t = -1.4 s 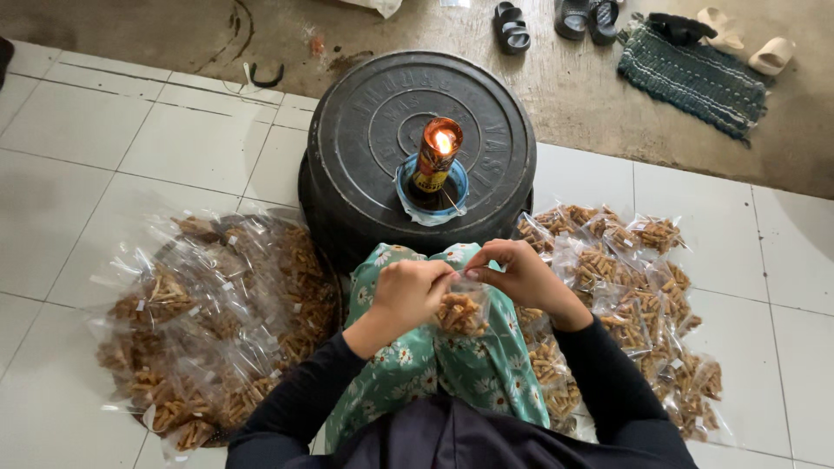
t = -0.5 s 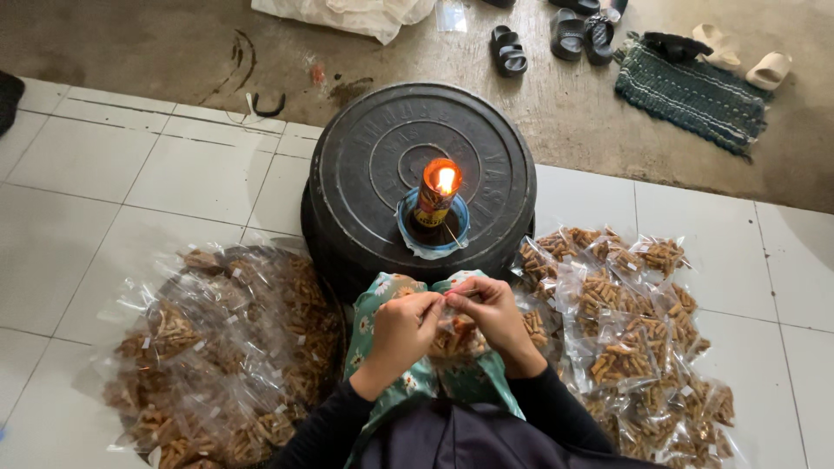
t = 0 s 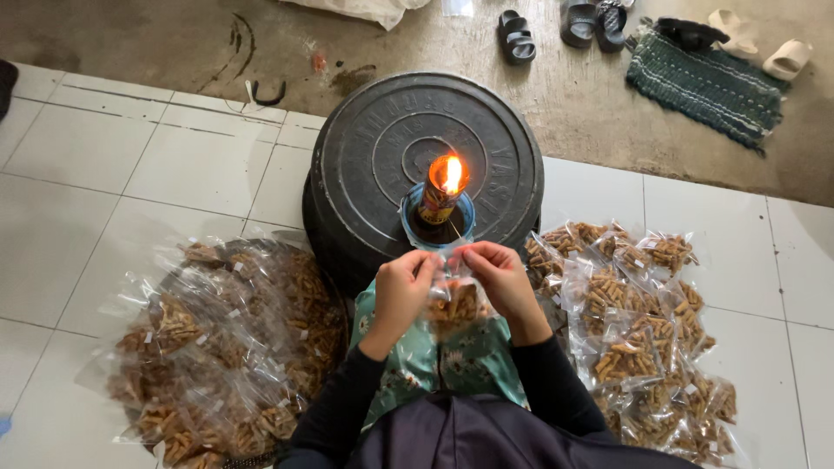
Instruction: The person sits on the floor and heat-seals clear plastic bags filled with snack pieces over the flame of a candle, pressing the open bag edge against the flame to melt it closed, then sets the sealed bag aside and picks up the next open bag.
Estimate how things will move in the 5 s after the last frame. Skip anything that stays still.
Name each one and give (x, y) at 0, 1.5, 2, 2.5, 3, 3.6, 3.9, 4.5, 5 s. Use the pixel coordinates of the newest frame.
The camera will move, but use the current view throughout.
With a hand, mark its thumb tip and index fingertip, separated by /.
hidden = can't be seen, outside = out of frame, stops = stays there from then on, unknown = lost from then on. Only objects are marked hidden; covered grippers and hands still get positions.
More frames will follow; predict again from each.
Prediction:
clear plastic bag of snack sticks: (455, 297) (464, 256) (468, 251) (471, 246) (475, 240) (479, 233) (484, 231) (491, 228) (494, 228)
left hand: (437, 255)/(436, 256) (437, 218)/(445, 222) (437, 219)/(440, 224) (439, 215)/(434, 215) (438, 215)/(435, 215) (437, 213)/(438, 217) (440, 211)/(441, 210) (440, 214)/(445, 214) (444, 215)/(448, 214)
right hand: (468, 252)/(457, 252) (470, 204)/(466, 209) (478, 201)/(474, 207) (482, 193)/(478, 201) (488, 188)/(485, 194) (493, 183)/(492, 189) (499, 183)/(497, 189) (508, 182)/(505, 184) (515, 182)/(512, 185)

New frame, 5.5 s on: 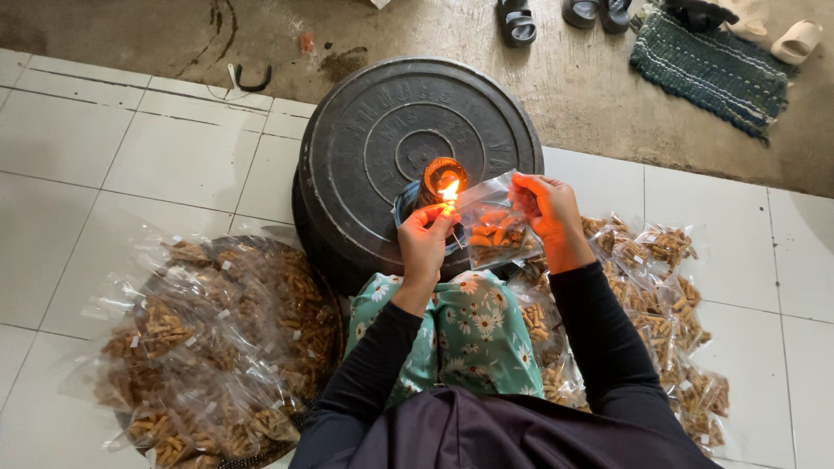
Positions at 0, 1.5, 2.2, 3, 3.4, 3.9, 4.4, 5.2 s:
clear plastic bag of snack sticks: (496, 224) (488, 226) (474, 230) (456, 242) (444, 269) (459, 331) (486, 373) (602, 296)
left hand: (448, 209)/(450, 209) (434, 224)/(437, 221) (420, 235)/(421, 230) (405, 247)/(407, 243) (401, 275)/(397, 270) (440, 306)/(444, 297) (464, 339)/(476, 317) (273, 365)/(219, 389)
right hand: (522, 176)/(518, 179) (505, 173)/(504, 181) (487, 179)/(485, 186) (471, 193)/(467, 196) (478, 226)/(474, 230) (471, 299)/(465, 290) (533, 318)/(506, 300) (609, 312)/(620, 304)

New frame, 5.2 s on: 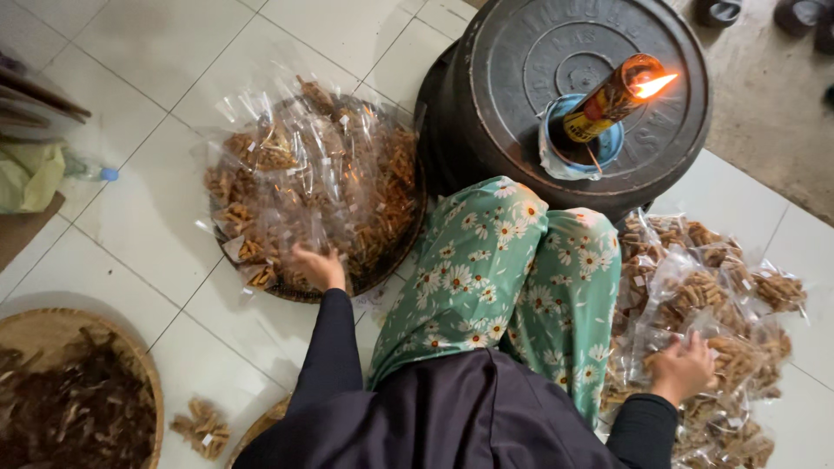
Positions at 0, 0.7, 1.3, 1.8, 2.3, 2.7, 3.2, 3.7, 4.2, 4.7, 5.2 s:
clear plastic bag of snack sticks: (688, 302) (691, 292) (726, 361) stops
clear plastic bag of snack sticks: hidden (334, 241) (349, 226) (530, 318) (526, 296) (527, 302) (524, 309) (518, 313) (517, 315) (517, 322) (514, 331)
left hand: (341, 235)/(290, 233) (352, 235)/(329, 235) (337, 231)/(333, 220) (518, 263)/(524, 260) (520, 233)/(526, 223) (521, 260)/(530, 236) (532, 279)/(541, 266) (529, 279)/(524, 270) (527, 283)/(524, 276) (509, 296)/(504, 290) (511, 314)/(520, 295)
right hand: (683, 324)/(699, 321) (685, 307)/(722, 311) (627, 271)/(647, 253) (580, 276)/(576, 273) (582, 266)/(577, 254) (565, 279)/(574, 254) (557, 288)/(559, 277) (536, 284)/(537, 275) (534, 289)/(538, 283) (539, 301)/(541, 299) (528, 310)/(531, 307)

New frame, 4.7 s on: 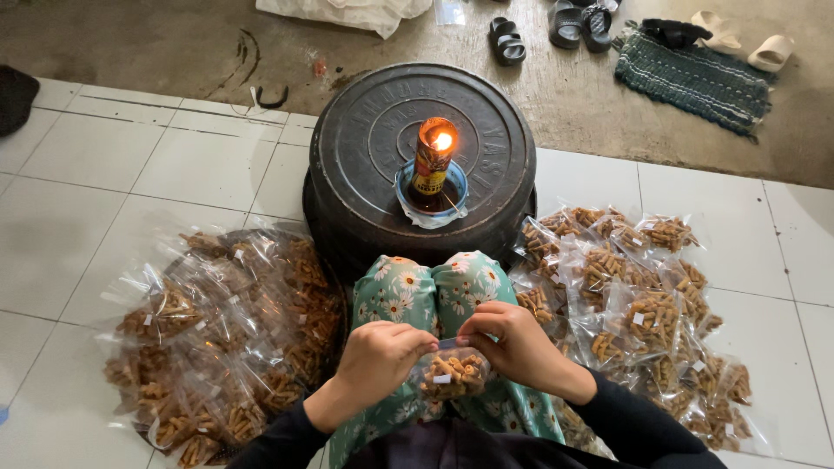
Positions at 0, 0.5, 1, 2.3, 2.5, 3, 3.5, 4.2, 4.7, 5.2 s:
clear plastic bag of snack sticks: (452, 370) (451, 381) (455, 379) (452, 267) (446, 239) (438, 225) (437, 219) (440, 214) (446, 209) (454, 203)
left hand: (433, 349)/(428, 345) (440, 366)/(440, 344) (439, 364)/(416, 364) (425, 222)/(427, 219) (411, 196)/(414, 196) (397, 179)/(400, 180) (389, 185)/(395, 188) (392, 182)/(397, 184) (401, 175)/(403, 177) (405, 173)/(412, 174)
right hand: (463, 340)/(465, 338) (457, 354)/(458, 349) (472, 353)/(477, 348) (469, 212)/(462, 213) (460, 186)/(453, 184) (448, 169)/(445, 168) (451, 165)/(448, 165) (454, 161)/(451, 162) (463, 155)/(461, 157) (471, 149)/(471, 152)

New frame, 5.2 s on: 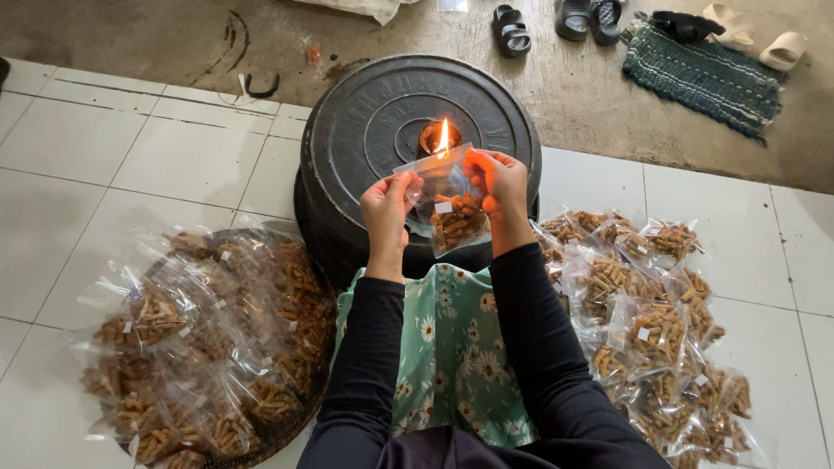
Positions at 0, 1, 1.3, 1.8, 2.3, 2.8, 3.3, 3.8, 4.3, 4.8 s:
clear plastic bag of snack sticks: (453, 207) (474, 203) (482, 202) (494, 201) (490, 199) (471, 201) (458, 203) (444, 208) (435, 211) (452, 204)
left hand: (403, 175)/(410, 176) (430, 167)/(434, 168) (439, 164)/(444, 165) (453, 161)/(456, 164) (446, 163)/(450, 164) (424, 169)/(428, 167) (409, 174)/(413, 172) (392, 179)/(397, 179) (381, 182)/(387, 182) (402, 168)/(407, 169)
right hand: (473, 150)/(473, 153) (497, 145)/(498, 147) (508, 144)/(507, 145) (521, 143)/(521, 143) (516, 141)/(515, 141) (493, 141)/(494, 143) (477, 145)/(478, 147) (462, 147)/(460, 149) (450, 150)/(450, 150) (472, 141)/(473, 143)

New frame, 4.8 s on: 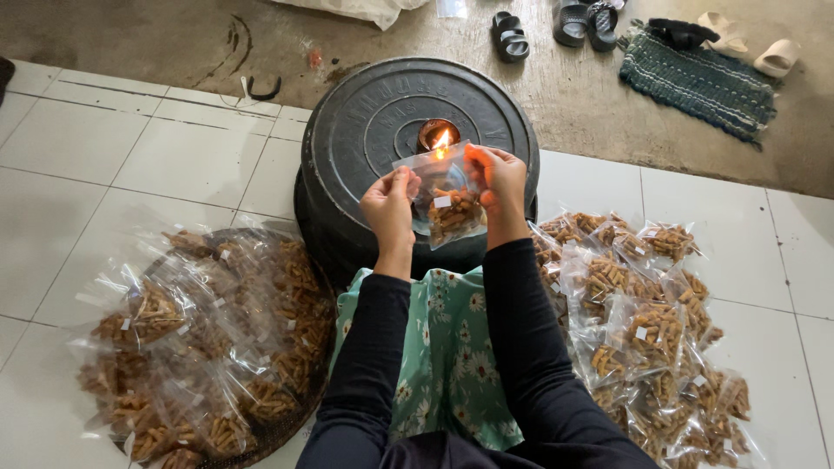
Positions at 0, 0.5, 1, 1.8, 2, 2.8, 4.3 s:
clear plastic bag of snack sticks: (451, 203) (471, 198) (490, 199) (453, 201) (430, 206) (450, 358) (617, 278)
left hand: (402, 168)/(406, 168) (427, 158)/(431, 159) (450, 157)/(453, 159) (403, 172)/(406, 173) (382, 176)/(386, 177) (424, 340)/(423, 344) (278, 331)/(253, 346)
right hand: (471, 142)/(472, 143) (498, 140)/(497, 142) (521, 144)/(521, 144) (474, 143)/(474, 144) (459, 152)/(456, 150) (455, 340)/(455, 296) (597, 307)/(626, 294)

